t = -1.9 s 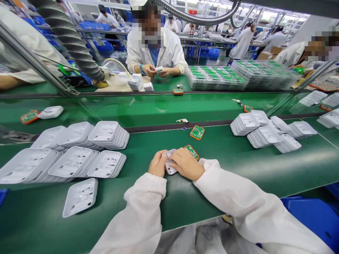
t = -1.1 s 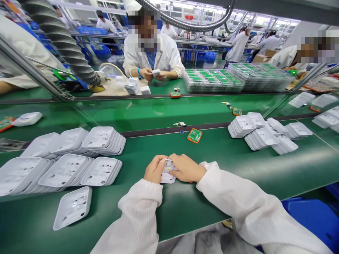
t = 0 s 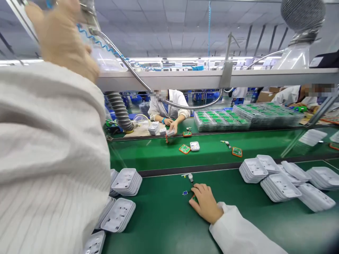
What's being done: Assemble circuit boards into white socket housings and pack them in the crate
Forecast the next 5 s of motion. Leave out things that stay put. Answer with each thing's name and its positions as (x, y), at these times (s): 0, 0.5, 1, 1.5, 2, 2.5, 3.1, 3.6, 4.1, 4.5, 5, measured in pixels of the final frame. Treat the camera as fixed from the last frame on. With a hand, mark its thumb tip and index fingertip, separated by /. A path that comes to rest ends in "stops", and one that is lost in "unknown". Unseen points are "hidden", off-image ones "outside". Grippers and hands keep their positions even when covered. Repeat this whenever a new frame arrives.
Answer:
orange-rimmed green circuit board: (196, 196) (198, 198) (204, 210) (204, 210) (204, 210) (193, 200) (185, 194) (169, 191) (167, 195) stops
orange-rimmed green circuit board: (237, 152) (237, 152) (237, 152) (237, 152) (237, 152) (237, 152) (199, 158) (206, 229) (209, 244) (201, 230) (198, 239)
right hand: (191, 200)/(190, 191) (192, 201)/(192, 191) (196, 225)/(189, 215) (183, 240)/(184, 238) outside (180, 204)/(182, 205) (196, 159)/(203, 156) (203, 204)/(208, 203) (200, 201)/(200, 201) (203, 208)/(202, 210) (201, 212)/(200, 216)

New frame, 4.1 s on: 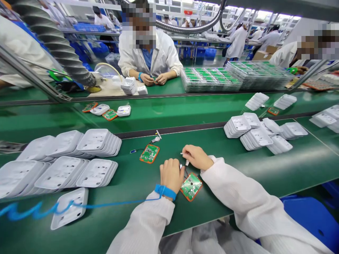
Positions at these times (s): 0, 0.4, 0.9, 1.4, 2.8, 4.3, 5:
orange-rimmed green circuit board: (149, 153) (149, 153) (149, 153) (149, 153) (149, 153) (205, 152) (209, 154)
orange-rimmed green circuit board: (191, 186) (183, 178) (181, 185) (182, 185) (182, 178) (184, 166) (184, 166)
white socket housing: hidden hidden hidden hidden (99, 140) (157, 180) (165, 178)
left hand: (182, 167)/(180, 168) (179, 164)/(178, 161) (181, 168)/(178, 170) (180, 168)/(178, 174) (93, 132)/(88, 131) (160, 168)/(159, 164) (164, 168)/(165, 162)
right hand: (184, 155)/(183, 156) (187, 160)/(185, 163) (184, 164)/(183, 167) (182, 167)/(182, 170) (177, 161)/(173, 160) (180, 161)/(179, 158) (169, 170)/(170, 173)

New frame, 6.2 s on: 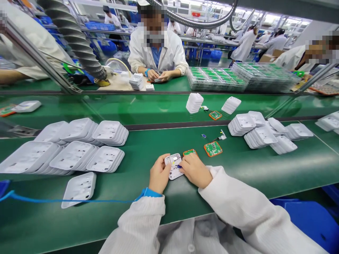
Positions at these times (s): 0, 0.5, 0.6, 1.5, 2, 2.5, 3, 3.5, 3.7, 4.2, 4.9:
white socket housing: (174, 167) (177, 167) (175, 164) (53, 96) stops
stack of white socket housings: (195, 100) (195, 100) (195, 100) (169, 97) (154, 98) (142, 151) (125, 135) (130, 134) stops
stack of white socket housings: (192, 107) (192, 107) (192, 107) (192, 107) (192, 107) (192, 107) (192, 107) (133, 105) (132, 101) (151, 158) (153, 166)
orange-rimmed green circuit board: (215, 115) (215, 115) (215, 115) (215, 115) (215, 115) (215, 115) (215, 115) (215, 115) (215, 115) (215, 115) (142, 118)
left hand: (171, 164)/(170, 156) (173, 162)/(177, 155) (173, 161)/(176, 154) (158, 154)/(156, 146) (153, 152)/(143, 141) (149, 151)/(140, 146) (132, 145)/(132, 143) (147, 154)/(143, 149) (146, 153)/(140, 146) (153, 164)/(153, 150) (154, 173)/(151, 161)
right hand: (179, 169)/(181, 167) (179, 168)/(177, 159) (179, 167)/(177, 159) (170, 108)/(178, 94) (158, 109)/(165, 98) (146, 148)/(149, 139) (127, 129)/(133, 132) (139, 113)/(141, 103) (140, 109)/(143, 101) (155, 166)/(153, 160) (139, 107)/(139, 107)

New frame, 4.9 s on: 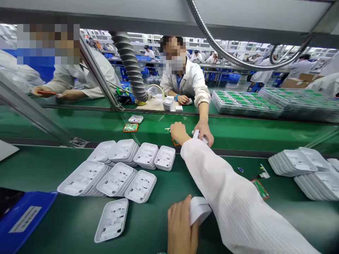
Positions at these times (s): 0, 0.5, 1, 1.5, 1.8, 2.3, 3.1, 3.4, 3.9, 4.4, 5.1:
stack of white socket housings: (199, 210) (186, 208) (145, 188) (141, 184) stops
orange-rimmed green circuit board: (176, 141) (177, 138) (217, 189) (221, 191) (216, 190) (219, 235) (225, 230) (225, 230) (219, 226) (210, 223) (238, 226)
white socket housing: hidden hidden hidden hidden hidden hidden hidden hidden hidden (147, 155) (211, 197)
left hand: (193, 215)/(191, 198) (182, 212)/(177, 195) (141, 181)/(135, 175) (194, 193)/(190, 183) (224, 212)/(225, 196) (203, 201)/(210, 193) (217, 203)/(217, 203) (216, 202)/(215, 204) (209, 200)/(207, 203) (165, 148)/(163, 146) (201, 179)/(201, 178)
right hand: (174, 130)/(174, 129) (179, 129)/(178, 130) (226, 203)/(220, 199) (211, 175)/(208, 174) (196, 163)/(196, 162) (219, 189)/(217, 190) (223, 200)/(220, 201) (222, 201)/(219, 202) (214, 198)/(212, 200) (209, 193)/(213, 190) (224, 206)/(226, 204)

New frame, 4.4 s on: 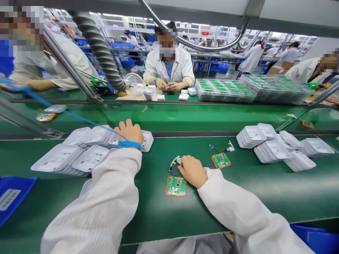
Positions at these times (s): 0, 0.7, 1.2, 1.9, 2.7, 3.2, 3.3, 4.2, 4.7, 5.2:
orange-rimmed green circuit board: (176, 186) (188, 180) (196, 184) (194, 182) (198, 162) (198, 162) (198, 162) (198, 162) (198, 162) (199, 184)
white socket housing: (119, 138) (181, 163) (188, 172) (185, 170) (183, 168) (181, 169) (181, 169) (180, 172) (182, 174) (179, 172)
left hand: (138, 130)/(137, 130) (169, 153)/(170, 153) (181, 165)/(178, 159) (176, 163)/(175, 161) (177, 162)/(177, 159) stops
right hand: (180, 166)/(183, 164) (184, 170)/(185, 168) (186, 167)/(184, 168) (184, 166)/(184, 168) (182, 165)/(182, 169) (180, 167)/(182, 171) (180, 167)/(181, 171) (178, 171)/(178, 174) (182, 176)/(186, 173) (182, 175)/(182, 167)

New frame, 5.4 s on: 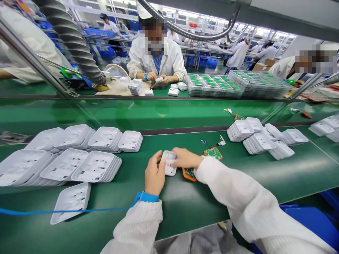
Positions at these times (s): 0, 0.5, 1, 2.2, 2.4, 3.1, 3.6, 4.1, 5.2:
orange-rimmed green circuit board: (213, 154) (208, 156) (196, 178) (194, 181) (194, 182) (190, 186) (197, 182) (199, 181) hidden
orange-rimmed green circuit board: (190, 174) (168, 116) stops
white socket housing: (169, 163) (176, 109) stops
white socket housing: hidden hidden hidden hidden hidden (131, 138) (155, 142) (182, 171) (172, 169)
left hand: (162, 159)/(161, 152) (167, 161)/(167, 156) (186, 162)/(179, 164) (189, 167)/(188, 168) (189, 168)/(187, 170) (130, 127)/(132, 129) (147, 136)/(151, 134) (176, 159)/(179, 158) (168, 165)/(169, 159)
right hand: (171, 160)/(171, 154) (202, 163)/(203, 152) (202, 150)/(204, 149) (194, 163)/(193, 166) (192, 164)/(192, 167) (187, 163)/(194, 162) (187, 165)/(186, 165) (188, 164)/(182, 163) (174, 171)/(176, 170)

